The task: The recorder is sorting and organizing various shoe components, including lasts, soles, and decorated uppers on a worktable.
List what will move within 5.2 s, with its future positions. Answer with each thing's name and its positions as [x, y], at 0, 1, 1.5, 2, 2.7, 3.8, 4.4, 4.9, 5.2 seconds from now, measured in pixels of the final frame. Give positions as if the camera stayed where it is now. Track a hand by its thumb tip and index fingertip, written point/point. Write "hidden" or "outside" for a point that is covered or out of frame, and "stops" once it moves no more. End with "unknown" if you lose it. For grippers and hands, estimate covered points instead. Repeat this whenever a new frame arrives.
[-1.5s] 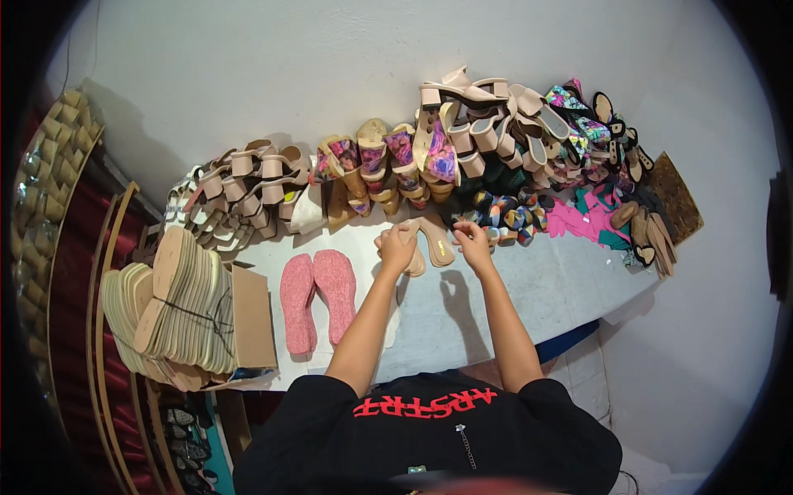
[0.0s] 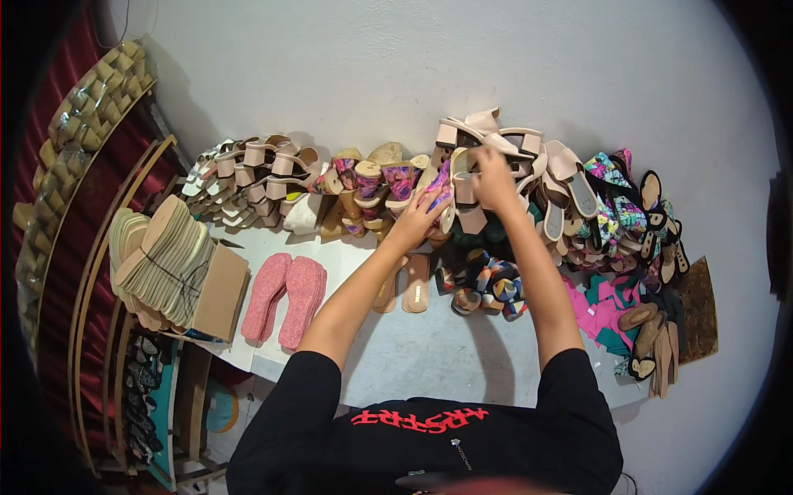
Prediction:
beige block-heel mule: [468, 183] [507, 235] [439, 324] stops
beige block-heel mule: [477, 131] [477, 131] [477, 131] [477, 131] [477, 131] [477, 131] [495, 150] [481, 145] [489, 146]
purple floral wedge sole: [437, 188] [448, 179] [450, 180] [386, 133] [370, 143] stops
multicolour floral wedge sole: [439, 162] [439, 162] [439, 162] [439, 162] [447, 175] [430, 146] [385, 142] [383, 155] [386, 159]
left hand: [433, 228]/[452, 199] [436, 221]/[452, 192] [440, 190]/[456, 160] [373, 127]/[367, 103] [385, 144]/[363, 124] [434, 148]/[417, 114] [383, 141]/[360, 133] [388, 154]/[365, 141] [390, 168]/[370, 154]
right hand: [474, 180]/[475, 154] [533, 264]/[541, 246] [453, 346]/[463, 326] [456, 239]/[473, 218] [436, 153]/[469, 149] [465, 126]/[458, 108] [492, 153]/[483, 140] [477, 168]/[488, 152] [473, 169]/[485, 147]

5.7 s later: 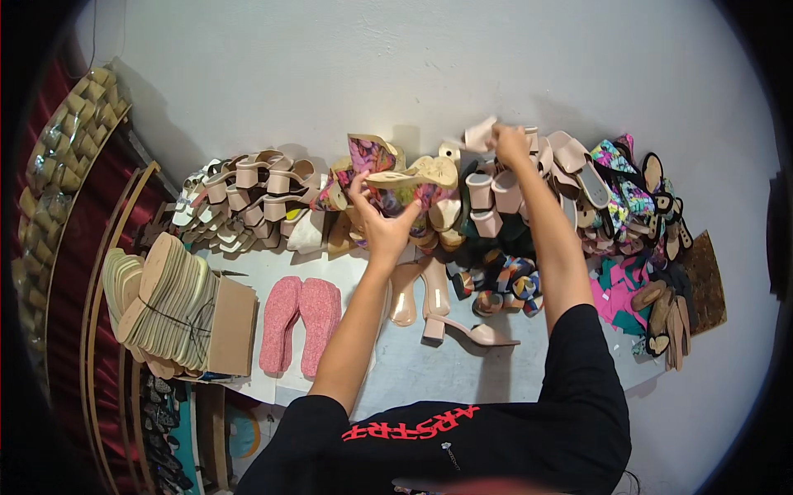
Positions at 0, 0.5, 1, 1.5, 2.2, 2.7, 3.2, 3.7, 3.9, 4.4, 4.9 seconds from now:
beige block-heel mule: [498, 136] [585, 251] [535, 326] [546, 348] stops
multicolour floral wedge sole: [409, 188] [427, 201] [437, 229] [431, 236] [435, 246] [434, 244] [436, 241] [439, 243] [440, 244] [448, 249] [425, 245]
pair of beige block-heel mules: [492, 189] [492, 189] [492, 189] [492, 189] [498, 180] [503, 177] [510, 185] [598, 278] [604, 315] [587, 335] [602, 333]
left hand: [418, 203]/[369, 173] [440, 207]/[385, 193] [442, 234]/[401, 217] [440, 240]/[399, 221] [450, 259]/[413, 236] [449, 261]/[413, 235] [451, 256]/[417, 232] [449, 255]/[416, 231] [450, 255]/[417, 231] [458, 263]/[421, 244] [426, 272]/[382, 245]
right hand: [491, 144]/[497, 141] [569, 249]/[568, 248] [529, 328]/[537, 329] [507, 231]/[528, 212] [473, 201]/[491, 174] [484, 199]/[502, 175] [496, 204]/[518, 179] [590, 307]/[624, 291] [593, 345]/[621, 334] [559, 357]/[583, 349] [491, 209]/[509, 189]

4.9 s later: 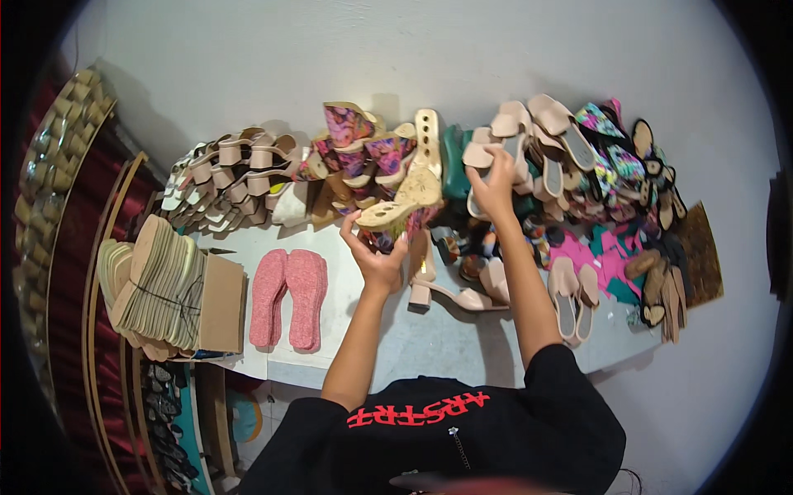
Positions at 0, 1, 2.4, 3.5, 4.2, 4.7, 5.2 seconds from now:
multicolour floral wedge sole: [400, 208] [361, 203] [351, 210] [418, 160] [426, 148] [427, 146] [428, 154]
coral floral wedge sole: [426, 141] [425, 114] [424, 163] [513, 142] [497, 157] [516, 150] [531, 155]
left hand: [404, 236]/[358, 211] [352, 241]/[305, 217] [346, 239]/[295, 221] [433, 180]/[394, 170] [435, 177]/[401, 166] [457, 196]/[443, 173] [461, 178]/[451, 165]
right hand: [472, 172]/[491, 152] [434, 103]/[437, 80] [417, 204]/[410, 202] [525, 158]/[537, 141] [507, 169]/[519, 154] [525, 160]/[538, 148] [538, 166]/[551, 154]

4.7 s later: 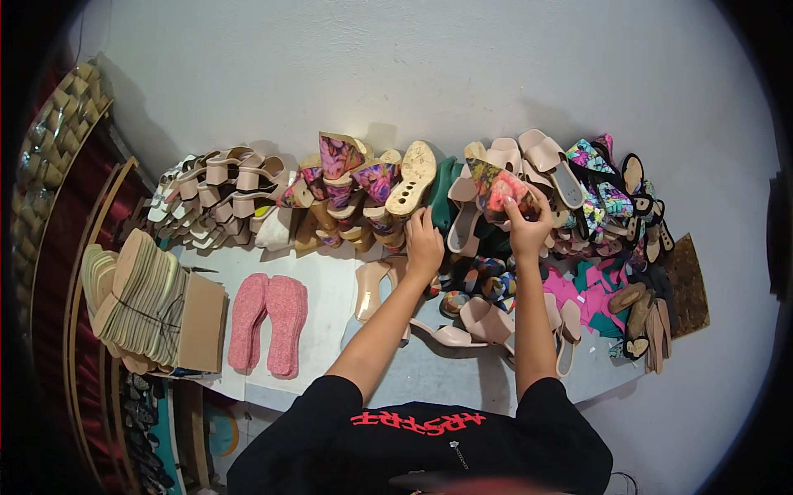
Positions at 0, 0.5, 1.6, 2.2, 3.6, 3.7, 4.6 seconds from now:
purple floral wedge sole: [341, 155] [341, 155] [341, 155] [341, 155] [357, 156] [357, 157] [333, 140]
multicolour floral wedge sole: [411, 179] [414, 185] [418, 187] [410, 198] hidden hidden hidden
coral floral wedge sole: [501, 189] [515, 193] [453, 170] [438, 177] hidden hidden [410, 179]
pink-purple floral wedge sole: [295, 192] [295, 192] [295, 192] [295, 192] [286, 193] [288, 188] [280, 174]
left hand: [440, 231]/[426, 208] [444, 213]/[435, 199] [424, 214]/[409, 197] [418, 221]/[408, 206] [309, 224]/[299, 203] [308, 218]/[302, 191] [298, 196]/[285, 174]
right hand: [509, 200]/[523, 187] [523, 205]/[536, 193] [465, 170]/[476, 170] [449, 172]/[461, 168] [373, 150]/[409, 132] [363, 147]/[400, 133] [366, 127]/[375, 119]

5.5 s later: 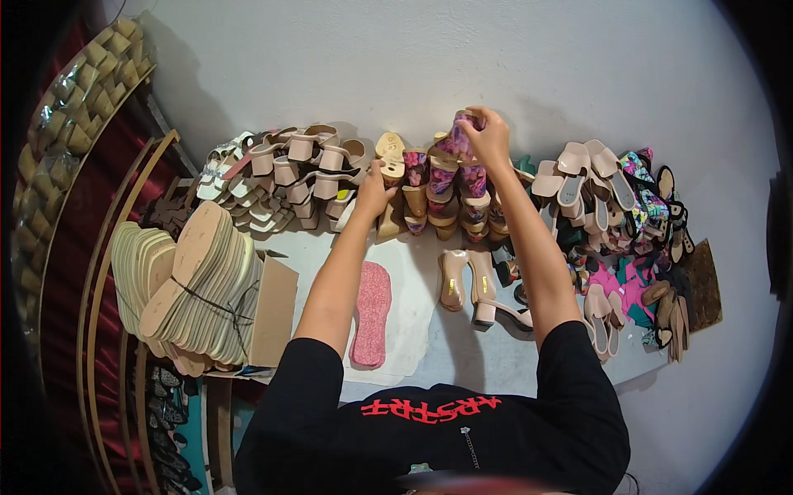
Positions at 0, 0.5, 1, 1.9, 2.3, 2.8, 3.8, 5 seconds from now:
beige block-heel mule: [503, 314] [503, 314] [503, 314] [503, 314] [503, 314] [503, 314] [503, 314] [515, 332]
beige block-heel mule: [572, 320] [572, 320] [572, 320] [572, 320] [572, 320] [572, 320] [572, 320] [546, 317]
purple floral wedge sole: [461, 139] [410, 125] [369, 138] [367, 149] [363, 164] [361, 168] [354, 165] [371, 165]
pink-purple floral wedge sole: [390, 158] [392, 171] [389, 181] [395, 162] [394, 164] [391, 177] [387, 171] [387, 171]
left hand: [394, 189]/[380, 164] [387, 199]/[391, 182] [398, 205]/[402, 192] [362, 182]/[352, 163] [356, 185]/[352, 174] [349, 187]/[347, 177] [347, 186]/[321, 189] [500, 338]/[509, 315]
right hand: [462, 122]/[470, 112] [409, 113]/[418, 100] [367, 128]/[378, 115] [375, 172]/[389, 158] [374, 207]/[390, 179] [392, 219]/[400, 182] [415, 280]/[421, 254] [552, 339]/[564, 309]

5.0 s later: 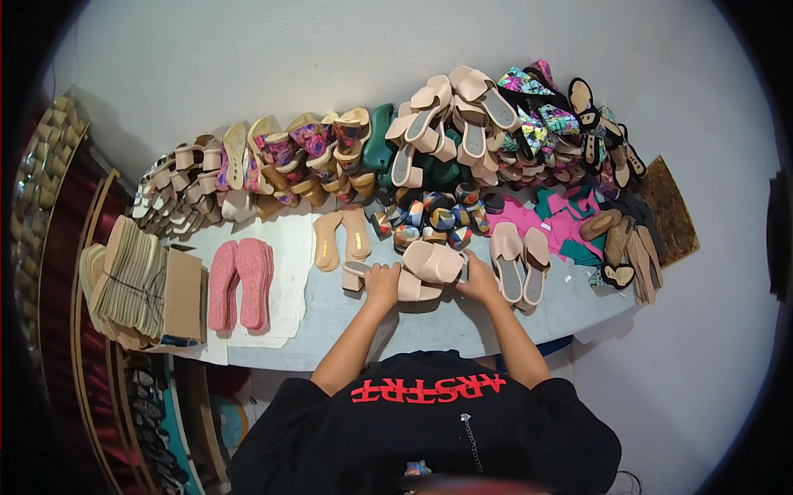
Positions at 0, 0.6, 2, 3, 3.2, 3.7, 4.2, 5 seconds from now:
beige block-heel mule: [394, 283] [422, 287] [421, 299] stops
beige block-heel mule: [446, 265] [478, 282] [481, 291] stops
beige block-heel mule: [428, 108] [428, 108] [424, 105] [449, 194] [476, 222] [483, 239] [476, 239] [476, 239]
beige block-heel mule: [483, 97] [483, 97] [472, 88] [491, 235] [498, 248] [493, 261] stops
left hand: [394, 292]/[399, 268] [432, 310]/[414, 272] [427, 137]/[400, 127] [442, 230]/[420, 220] [463, 257]/[441, 242] [460, 272]/[462, 238] [471, 174]/[469, 150] [475, 164]/[474, 134]
right hand: [456, 287]/[465, 253] [465, 297]/[497, 278] [486, 114]/[495, 104] [484, 251]/[481, 249] [492, 259]/[487, 259] [495, 180]/[511, 169] [488, 151]/[495, 129] [489, 155]/[498, 131]

